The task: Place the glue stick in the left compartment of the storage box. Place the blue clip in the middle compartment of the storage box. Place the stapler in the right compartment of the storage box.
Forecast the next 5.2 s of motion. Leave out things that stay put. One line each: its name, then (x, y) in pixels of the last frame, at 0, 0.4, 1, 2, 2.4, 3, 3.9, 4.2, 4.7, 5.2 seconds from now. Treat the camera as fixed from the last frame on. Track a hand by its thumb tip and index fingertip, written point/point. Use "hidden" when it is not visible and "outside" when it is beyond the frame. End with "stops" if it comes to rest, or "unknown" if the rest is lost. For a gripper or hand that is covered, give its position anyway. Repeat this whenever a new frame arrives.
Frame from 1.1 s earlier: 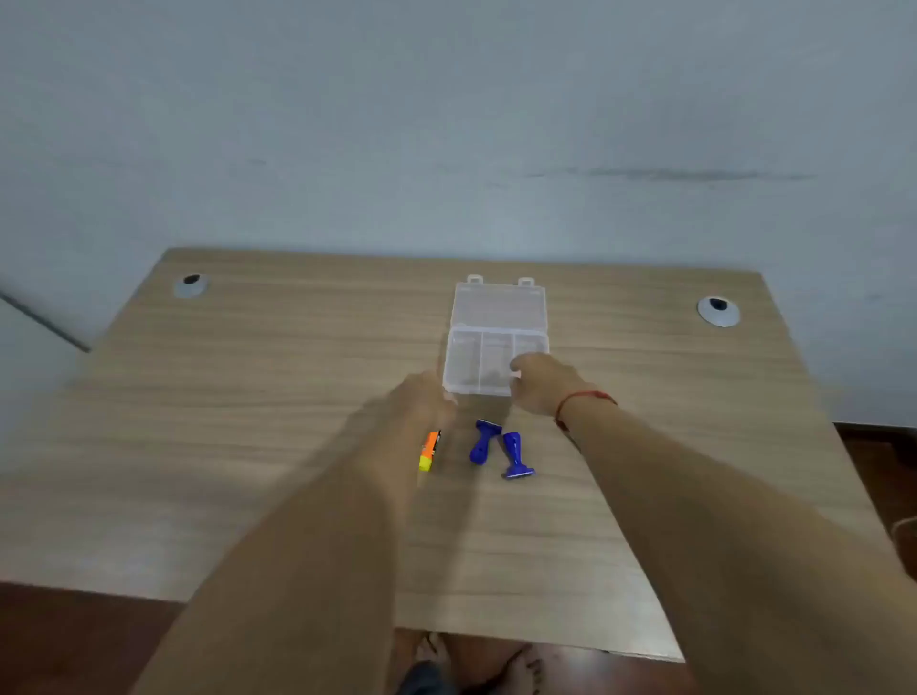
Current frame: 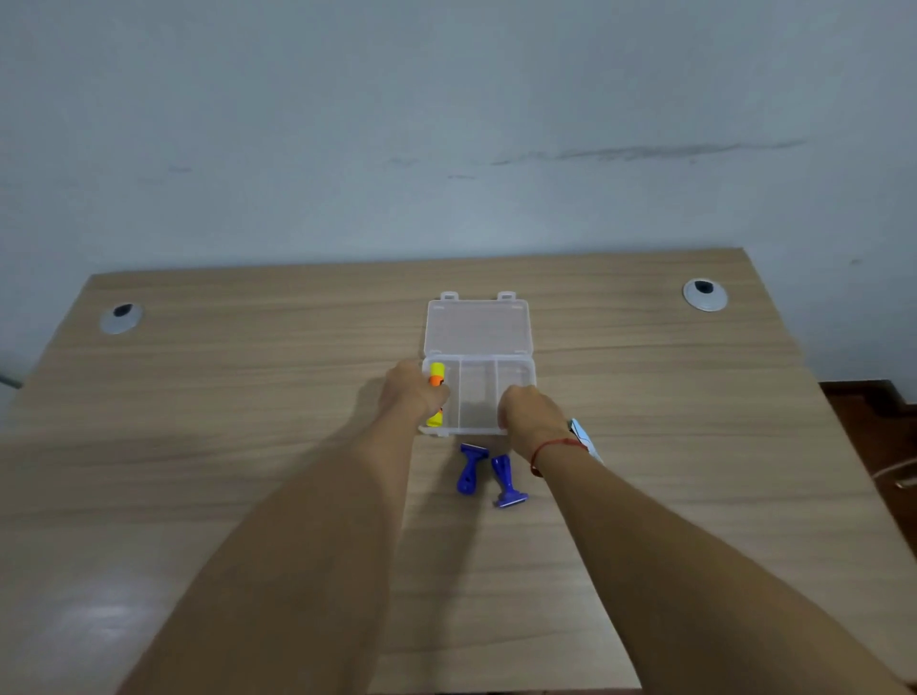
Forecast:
blue clip: (470, 469) (470, 469) (477, 466) (475, 369) (473, 378) stops
blue clip: (506, 481) (506, 481) (502, 480) (490, 395) (488, 395) (483, 404) stops
light blue stapler: (585, 441) (585, 441) (585, 441) (585, 441) (585, 441) (585, 441) (562, 405) (518, 379) (511, 394) (514, 391)
left hand: (443, 388)/(434, 398) (440, 422)/(428, 418) (481, 486)/(467, 489) (481, 379)/(459, 379) (476, 378)/(460, 380) (470, 369)/(464, 364) (488, 376)/(466, 358) (466, 357)/(449, 332) (456, 350)/(436, 335) (441, 330)/(432, 325)
right hand: (515, 417)/(509, 408) (517, 427)/(514, 412) (494, 482)/(517, 474) (478, 396)/(499, 393) (475, 393)/(499, 390) (523, 386)/(536, 388) (550, 404)/(571, 400) (506, 377)/(521, 373) (494, 387)/(519, 375) (526, 337)/(525, 338)

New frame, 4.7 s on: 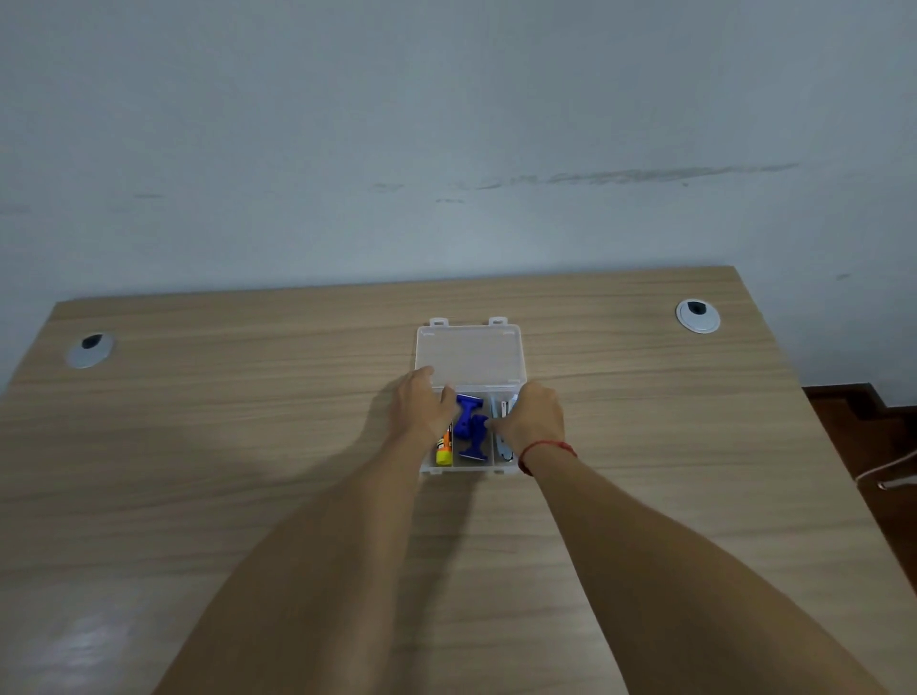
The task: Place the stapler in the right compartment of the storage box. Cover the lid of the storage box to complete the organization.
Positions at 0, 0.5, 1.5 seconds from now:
clear plastic storage box with hinged lid: (471, 403) (473, 403) (474, 429)
left hand: (447, 383)/(426, 365) (431, 360)/(422, 354) (439, 435)/(414, 416)
right hand: (488, 421)/(513, 407) (520, 366)/(518, 367) (505, 434)/(520, 425)

